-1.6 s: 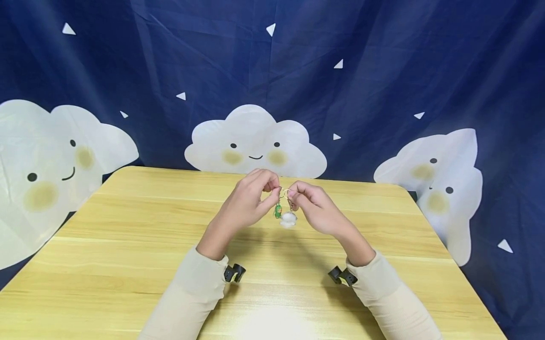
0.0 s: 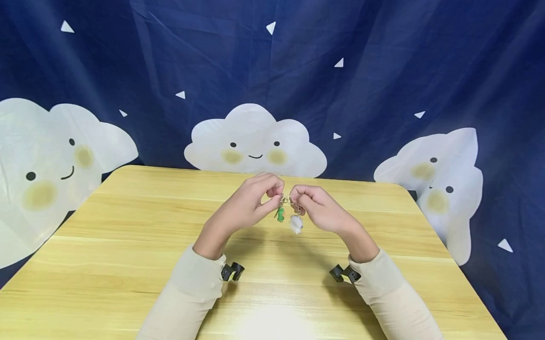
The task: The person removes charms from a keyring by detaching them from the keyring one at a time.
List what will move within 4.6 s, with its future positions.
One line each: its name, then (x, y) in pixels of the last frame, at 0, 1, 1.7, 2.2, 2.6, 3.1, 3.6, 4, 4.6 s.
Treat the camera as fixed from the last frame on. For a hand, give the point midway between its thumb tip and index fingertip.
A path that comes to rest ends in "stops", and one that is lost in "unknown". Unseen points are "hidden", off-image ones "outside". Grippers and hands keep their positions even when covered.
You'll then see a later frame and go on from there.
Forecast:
green figure charm: (281, 214) (286, 212) (290, 214) (285, 211) (287, 213) (287, 216) (295, 215) (290, 211) (285, 211)
left hand: (277, 197) (283, 197) (291, 197) (288, 195) (287, 194) (282, 199) (292, 206) (290, 197) (290, 195)

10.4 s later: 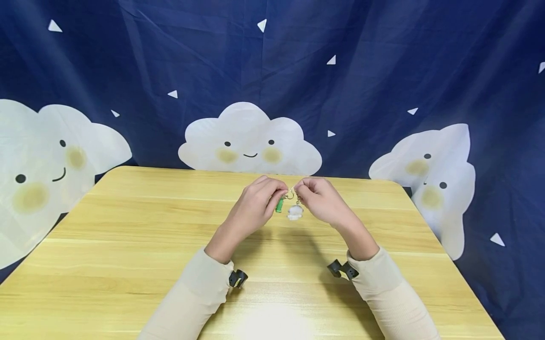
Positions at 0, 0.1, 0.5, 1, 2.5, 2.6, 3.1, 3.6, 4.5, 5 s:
white figure charm: (295, 212) (295, 212) (295, 212) (293, 211) (281, 214) (279, 213) (283, 209) stops
green figure charm: (279, 205) (280, 205) (281, 207) (282, 208) (272, 200) (272, 199) (271, 199) (270, 199) (267, 194) (268, 193)
gold keyring with small key: (289, 195) (289, 196) (290, 197) (291, 196) (279, 188) (279, 188) (278, 187) (277, 187) (273, 182) (272, 181)
right hand: (300, 194) (299, 194) (299, 194) (298, 193) (291, 201) (291, 201) (291, 192) (292, 188) (280, 187) (274, 186)

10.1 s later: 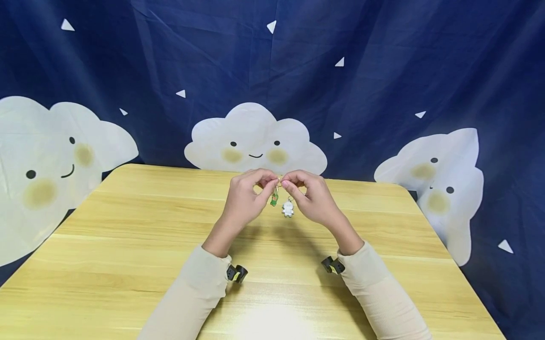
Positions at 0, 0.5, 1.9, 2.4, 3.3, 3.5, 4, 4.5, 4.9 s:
green figure charm: (274, 199) (275, 199) (281, 195) (285, 198) (287, 196) (286, 195) (288, 203) stops

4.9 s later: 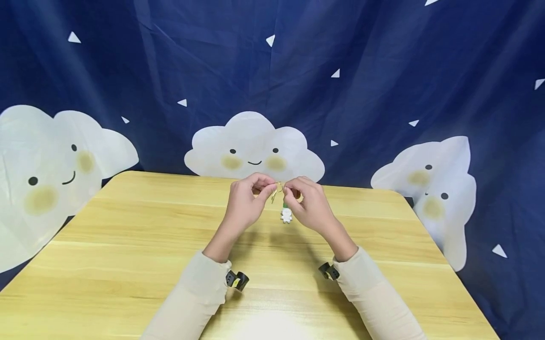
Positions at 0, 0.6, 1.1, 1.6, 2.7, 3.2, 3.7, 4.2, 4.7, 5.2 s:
gold keyring with small key: (278, 189) (278, 191) (279, 190) (280, 192) (280, 190) (279, 190) (280, 190) (278, 191) (276, 194) (268, 200)
left hand: (274, 185) (276, 187) (275, 185) (276, 189) (275, 186) (275, 186) (276, 185) (274, 186) (274, 189) (264, 196)
right hand: (284, 192) (284, 192) (285, 192) (284, 193) (286, 190) (284, 192) (285, 190) (283, 192) (280, 193) (278, 205)

